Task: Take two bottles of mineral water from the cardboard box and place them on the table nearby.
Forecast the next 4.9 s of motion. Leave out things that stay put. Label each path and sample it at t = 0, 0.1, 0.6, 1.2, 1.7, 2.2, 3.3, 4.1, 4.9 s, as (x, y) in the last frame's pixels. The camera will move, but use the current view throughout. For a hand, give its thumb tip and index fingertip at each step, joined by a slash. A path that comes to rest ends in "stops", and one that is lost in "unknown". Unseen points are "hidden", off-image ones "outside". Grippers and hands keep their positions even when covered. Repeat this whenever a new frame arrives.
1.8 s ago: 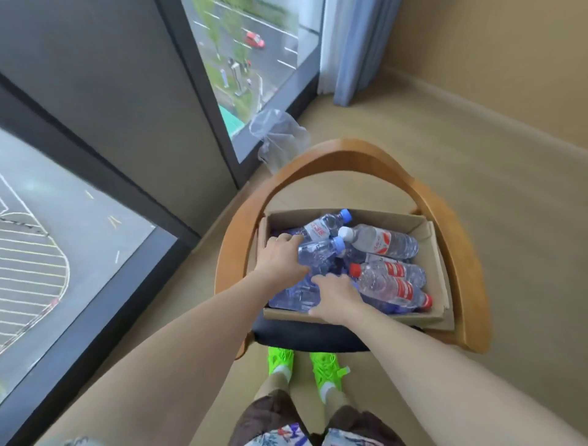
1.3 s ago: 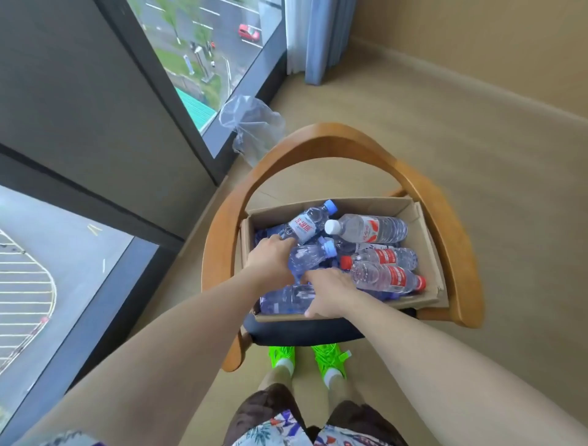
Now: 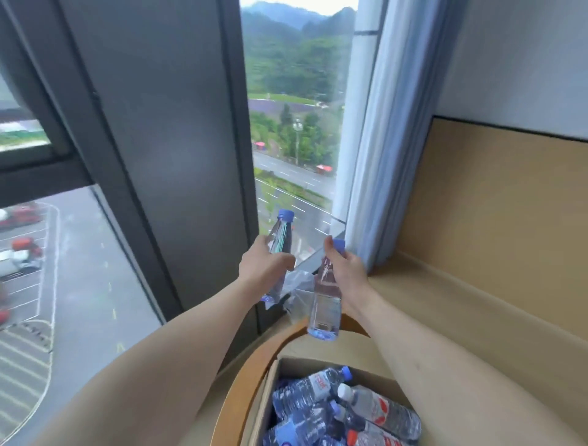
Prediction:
clear bottle with lavender-blue cap: (277, 253) (268, 254) (62, 363) hidden hidden hidden hidden hidden hidden
clear bottle with lavender-blue cap: (327, 296) (316, 295) (180, 372) hidden hidden hidden hidden hidden hidden
left hand: (290, 263)/(277, 246) (282, 264)/(268, 251) (100, 336)/(55, 337) unknown
right hand: (321, 237)/(321, 258) (308, 233)/(308, 256) (121, 333)/(136, 339) unknown

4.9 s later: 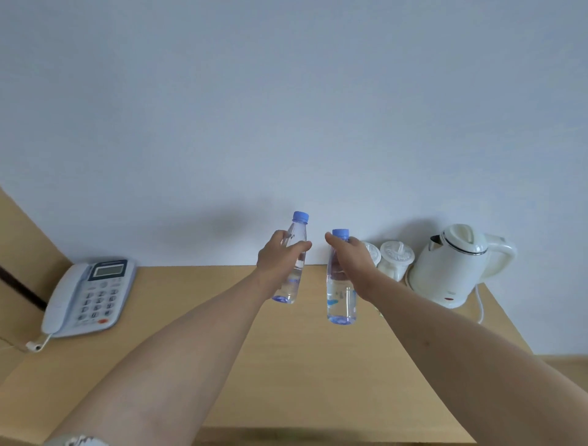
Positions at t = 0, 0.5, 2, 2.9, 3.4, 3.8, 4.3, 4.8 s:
clear bottle with lavender-blue cap: (291, 257) (305, 250) (315, 248) stops
clear bottle with lavender-blue cap: (341, 279) (333, 251) (333, 249) (333, 248) (333, 249) (332, 248) (337, 250) (337, 250)
left hand: (307, 240)/(296, 237) (309, 253)/(301, 246) (320, 245)/(315, 233) (317, 243)/(314, 230) (315, 239)/(315, 229) (314, 240)/(314, 229) (350, 220)/(346, 200) outside
right hand: (327, 235)/(330, 248) (326, 235)/(335, 236) (332, 240)/(340, 237) (331, 240)/(338, 234) (332, 236)/(337, 232) (330, 235)/(336, 231) (364, 224)/(380, 207) outside

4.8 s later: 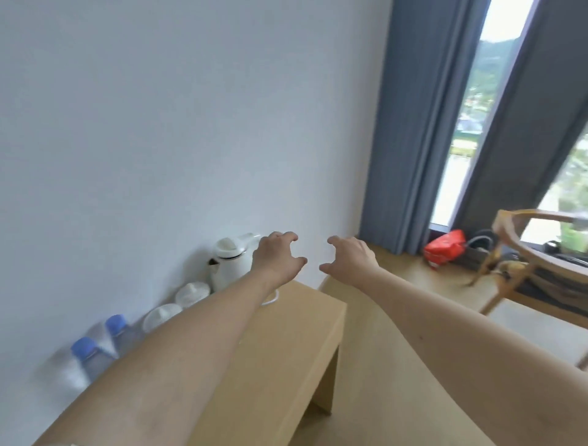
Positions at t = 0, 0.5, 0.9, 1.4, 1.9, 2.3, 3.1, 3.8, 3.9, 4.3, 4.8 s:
left hand: (305, 257)/(295, 236) (574, 270)/(557, 244) outside outside outside outside outside outside outside outside outside
right hand: (322, 265)/(330, 242) (575, 289)/(587, 267) outside outside outside outside outside outside outside outside outside

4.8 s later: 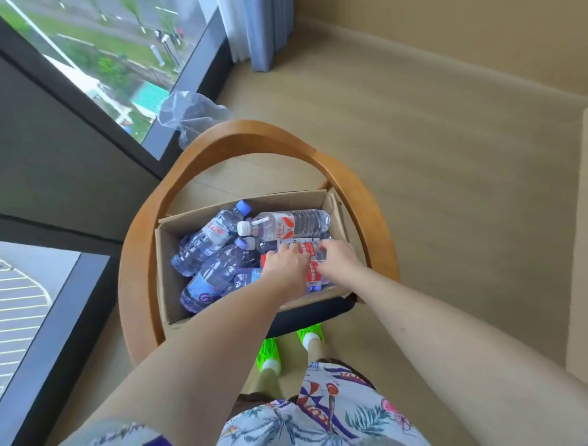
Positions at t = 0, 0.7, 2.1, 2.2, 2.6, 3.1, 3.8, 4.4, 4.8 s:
red-capped bottle with red label: (309, 277) (254, 284) outside outside outside hidden hidden hidden hidden
red-capped bottle with red label: (304, 250) (292, 259) (92, 181) (46, 230) outside hidden hidden hidden hidden
left hand: (300, 282)/(302, 258) (249, 312)/(246, 271) outside outside outside unknown
right hand: (317, 264)/(316, 253) (307, 273)/(295, 243) (46, 214)/(73, 154) outside/(22, 210) outside unknown

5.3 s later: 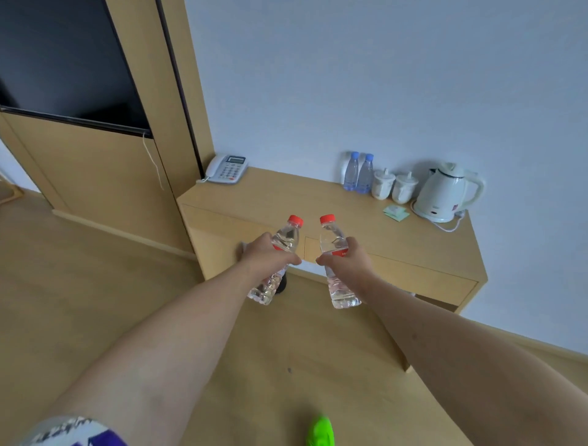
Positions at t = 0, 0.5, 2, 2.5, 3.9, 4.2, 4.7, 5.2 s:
red-capped bottle with red label: (277, 260) (269, 179) (322, 158) (326, 157) (321, 148) (321, 148) hidden hidden
red-capped bottle with red label: (338, 261) (313, 185) (335, 163) (338, 165) (338, 172) (338, 172) (338, 172) hidden
left hand: (302, 257)/(283, 246) (286, 180)/(273, 175) (329, 159)/(327, 154) (333, 156)/(331, 151) (345, 153)/(352, 146) (372, 179)/(382, 169) (448, 271)/(473, 261) outside
right hand: (317, 257)/(333, 246) (300, 184)/(310, 179) (334, 158)/(340, 156) (337, 157)/(342, 158) (361, 165)/(371, 159) (374, 196)/(391, 190) (442, 295)/(475, 297) outside

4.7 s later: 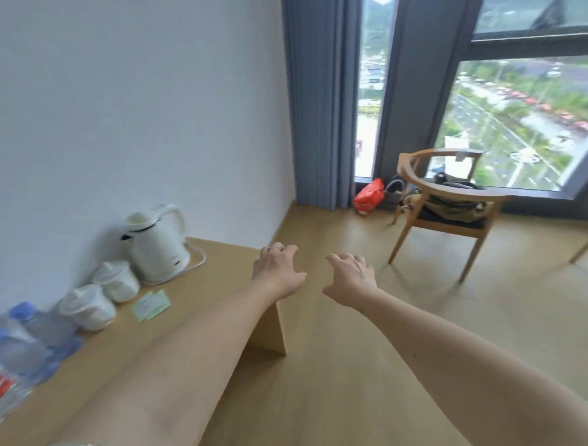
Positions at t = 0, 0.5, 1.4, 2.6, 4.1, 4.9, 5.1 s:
left hand: (307, 272)/(295, 249) (476, 238)/(465, 216) outside outside outside outside outside
right hand: (326, 287)/(328, 262) (486, 260)/(488, 239) outside outside outside outside outside

